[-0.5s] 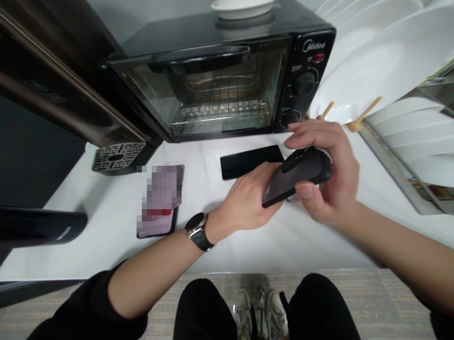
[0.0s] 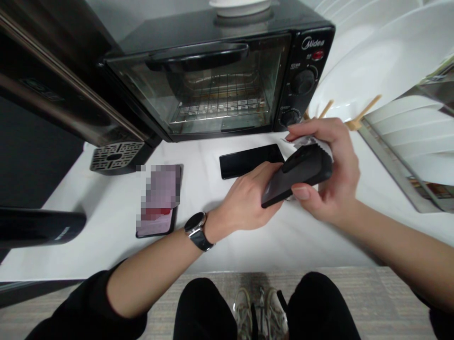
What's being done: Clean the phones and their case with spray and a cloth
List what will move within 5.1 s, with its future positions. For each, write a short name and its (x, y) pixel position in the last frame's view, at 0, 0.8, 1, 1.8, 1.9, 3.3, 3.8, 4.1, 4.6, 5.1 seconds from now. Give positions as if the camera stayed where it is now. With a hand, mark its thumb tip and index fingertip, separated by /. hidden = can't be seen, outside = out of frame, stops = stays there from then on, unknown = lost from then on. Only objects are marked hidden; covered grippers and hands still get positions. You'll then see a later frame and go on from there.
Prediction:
light gray cleaning cloth: (306, 144) (298, 150) (319, 141) (314, 150) (310, 144) (295, 188) (307, 148) (306, 146) (304, 141) (319, 179)
phone in dark case: (298, 175) (297, 174) (281, 184) (298, 174) (298, 171) (296, 174) (296, 173) (281, 179) (296, 168) (278, 151)
left hand: (283, 195)/(289, 174) (285, 193)/(287, 174) (281, 196)/(288, 173) (283, 193)/(288, 175) (283, 192)/(289, 174) (282, 190)/(287, 170) (284, 189)/(286, 169) (280, 191)/(286, 172) (284, 190)/(287, 172) (275, 170)/(275, 158)
right hand: (286, 192)/(287, 137) (296, 182)/(288, 151) (297, 189)/(283, 196) (292, 183)/(290, 155) (290, 183)/(290, 147) (302, 174)/(291, 158) (297, 173)/(292, 146) unknown

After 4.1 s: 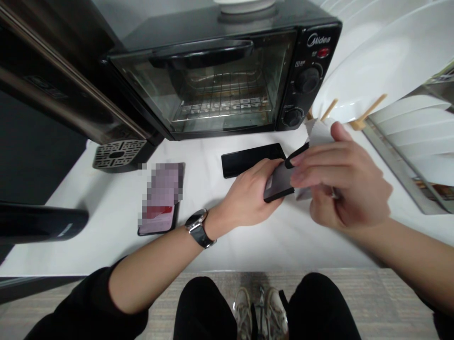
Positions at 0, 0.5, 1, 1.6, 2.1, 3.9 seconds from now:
light gray cleaning cloth: (311, 144) (309, 139) (324, 178) (282, 178) (285, 154) (239, 175)
phone in dark case: (284, 178) (300, 167) (281, 150) (277, 202) stops
silver phone with black screen: (253, 159) (253, 159) (253, 159) (259, 157) (260, 155) (247, 147)
left hand: (283, 190)/(289, 171) (287, 189)/(289, 172) (278, 169)/(278, 157) (270, 171)/(269, 149) (264, 168)/(259, 140) (229, 134)/(257, 131)

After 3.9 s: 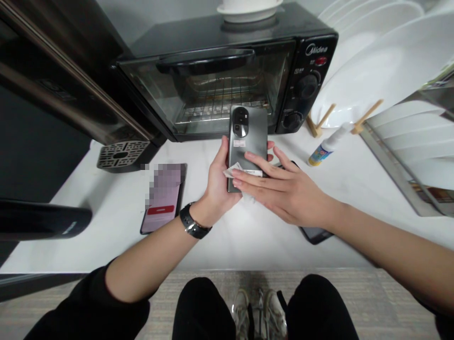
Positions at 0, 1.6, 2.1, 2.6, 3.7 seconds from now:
light gray cleaning cloth: (240, 176) (244, 187) (281, 145) (245, 186) (246, 190)
silver phone with black screen: (248, 149) (253, 152) (266, 168) (256, 158) (257, 156)
left hand: (230, 136)/(257, 133) (229, 141)/(262, 140) (253, 147)/(277, 145) (235, 145)/(256, 141) (239, 149)/(267, 150)
right hand: (259, 195)/(235, 180) (261, 200)/(232, 187) (277, 159)/(272, 119) (259, 195)/(234, 177) (255, 200)/(233, 177)

